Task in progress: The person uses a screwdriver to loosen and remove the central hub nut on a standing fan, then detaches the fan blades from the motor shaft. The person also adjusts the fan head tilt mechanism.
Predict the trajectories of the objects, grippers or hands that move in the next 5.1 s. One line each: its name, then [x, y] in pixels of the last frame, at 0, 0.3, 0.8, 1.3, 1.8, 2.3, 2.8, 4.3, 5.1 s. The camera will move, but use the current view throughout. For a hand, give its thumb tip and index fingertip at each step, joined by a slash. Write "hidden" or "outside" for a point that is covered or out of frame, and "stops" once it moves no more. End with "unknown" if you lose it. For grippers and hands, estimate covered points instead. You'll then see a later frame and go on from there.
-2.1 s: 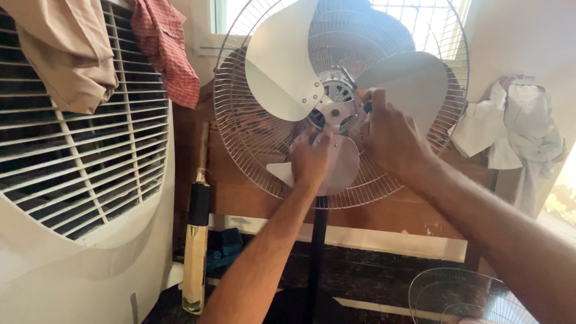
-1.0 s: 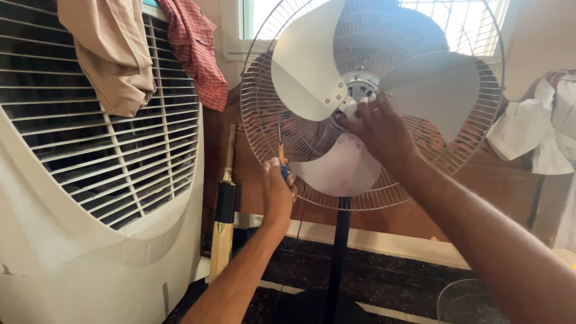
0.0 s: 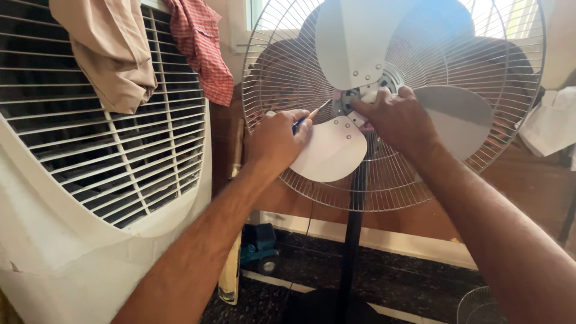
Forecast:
screwdriver with orange and blue handle: [311, 115] [316, 112] [321, 111] [322, 109] [325, 107] [323, 109] [327, 109] stops
left hand: [308, 121]/[305, 114] [317, 119]/[314, 112] [322, 122]/[317, 117] [322, 121]/[319, 115] [322, 121]/[320, 122] [323, 116]/[318, 115] [323, 120]/[320, 120] [320, 119]/[317, 121] [322, 125]/[323, 125]
right hand: [369, 113]/[350, 96] [360, 115]/[354, 96] [358, 123]/[352, 99] stops

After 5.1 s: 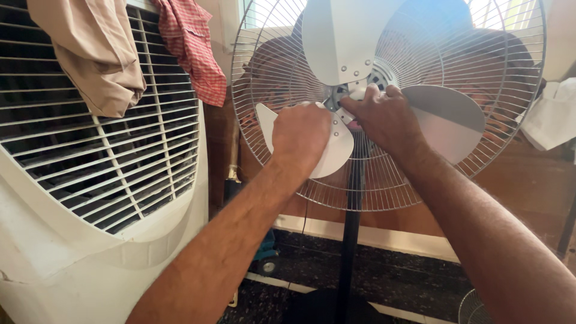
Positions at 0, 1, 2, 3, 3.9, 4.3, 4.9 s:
screwdriver with orange and blue handle: [322, 105] [321, 105] [325, 116] [335, 142] [354, 142] [366, 155] [372, 173]
three-blade metal fan propeller: [358, 96] [358, 97] [362, 98] [363, 102] [357, 113] stops
left hand: [316, 125]/[318, 125] [318, 126]/[318, 126] [323, 128]/[318, 119] [327, 154]/[329, 155] [356, 154]/[351, 147] [353, 168]/[356, 172] [368, 228]/[344, 207]
right hand: [350, 123]/[349, 100] [349, 124]/[348, 98] [353, 124]/[346, 95] [369, 135]/[368, 115] [357, 150]/[347, 138] [371, 173]/[372, 157] [372, 183]/[379, 181]

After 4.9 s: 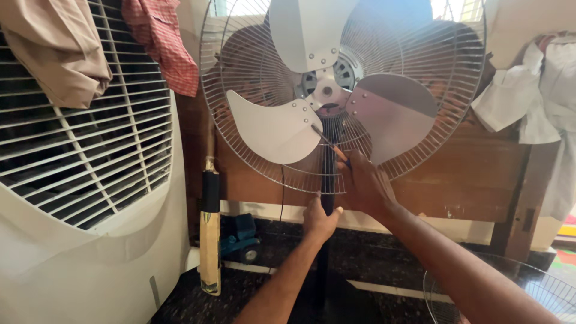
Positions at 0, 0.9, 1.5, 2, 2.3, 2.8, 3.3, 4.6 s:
screwdriver with orange and blue handle: [340, 154] [332, 170] [329, 176] [326, 179] [326, 178] [344, 157] [350, 155] [364, 136]
left hand: [341, 209]/[318, 191] [338, 188]/[322, 181] [337, 180]/[325, 179] [336, 183]/[331, 183] [341, 191]/[334, 184] [343, 204]/[325, 186] [310, 186]/[310, 186] [304, 169]/[267, 158]
right hand: [340, 163]/[348, 162] [330, 193]/[330, 165] [343, 187]/[332, 171] [339, 190]/[334, 175] [340, 192]/[334, 177] [358, 175]/[337, 152] [342, 199]/[335, 146] [374, 147]/[371, 132]

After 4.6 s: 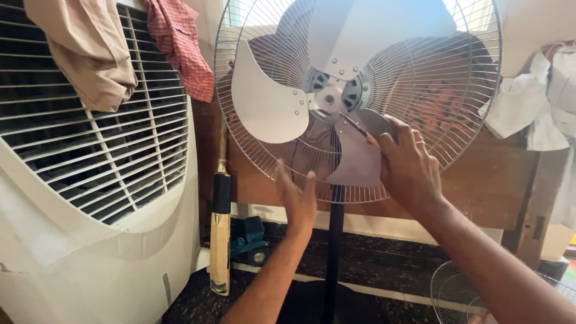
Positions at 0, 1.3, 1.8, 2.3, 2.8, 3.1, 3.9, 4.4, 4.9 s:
screwdriver with orange and blue handle: [373, 140] [350, 164] [337, 170] [315, 173] [307, 179] [313, 181] [383, 134] [362, 167] [336, 182]
three-blade metal fan propeller: [329, 99] [329, 100] [323, 99] [324, 99] [319, 101] [315, 105] [321, 106] [315, 105] [315, 104]
left hand: [315, 171]/[279, 160] [348, 209]/[325, 192] [345, 186]/[334, 180] [337, 187]/[343, 178] [315, 194]/[308, 180] [350, 200]/[350, 186] [357, 205]/[336, 186] [356, 207]/[334, 190] [357, 209]/[342, 197]
right hand: [382, 151]/[379, 136] [354, 180]/[347, 153] [345, 178]/[334, 162] [324, 186]/[312, 160] [319, 190]/[306, 168] [326, 196]/[314, 168] [414, 133]/[403, 96] [385, 170]/[383, 131] [357, 188]/[357, 148]

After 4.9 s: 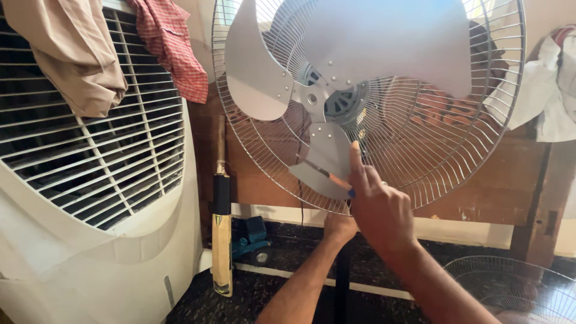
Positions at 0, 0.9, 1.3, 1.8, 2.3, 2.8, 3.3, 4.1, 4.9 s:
screwdriver with orange and blue handle: [337, 181] [321, 179] [306, 183] [304, 196] [303, 211] [315, 212] [340, 205] [334, 218] [334, 225]
left hand: [362, 208]/[346, 195] [358, 198]/[354, 191] [349, 198]/[351, 187] [362, 208]/[356, 193] [369, 214]/[360, 196] [351, 234]/[350, 209] [307, 97]/[286, 84] [320, 114]/[300, 77] [308, 134]/[310, 89]
right hand: [360, 186]/[358, 144] [333, 191]/[341, 145] [318, 193]/[320, 152] [319, 206]/[318, 163] [325, 223]/[315, 174] [335, 225]/[318, 185] [334, 212]/[337, 174] [331, 236]/[339, 205] [334, 247]/[336, 210]

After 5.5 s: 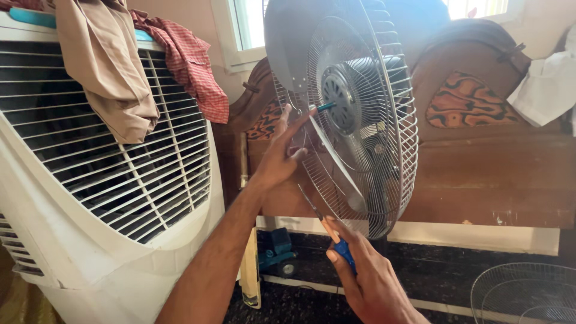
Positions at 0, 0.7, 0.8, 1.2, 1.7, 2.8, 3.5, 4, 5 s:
screwdriver with orange and blue handle: [329, 230] [332, 231] [332, 230] [340, 228] [344, 215] [333, 230] [352, 156] [335, 157] [335, 139]
left hand: [306, 152]/[312, 110] [289, 164]/[315, 128] [282, 165]/[312, 127] [294, 116]/[280, 74] [297, 112]/[283, 75] [299, 155]/[310, 133] [312, 122]/[311, 114] [327, 142]/[298, 113] [328, 129]/[304, 95]
right hand: [332, 253]/[334, 218] [335, 255]/[336, 219] [336, 255]/[337, 219] [341, 252]/[344, 218] [340, 241]/[347, 196] [332, 257]/[338, 212] [368, 200]/[355, 151] [368, 199]/[349, 155] [355, 159]/[338, 125]

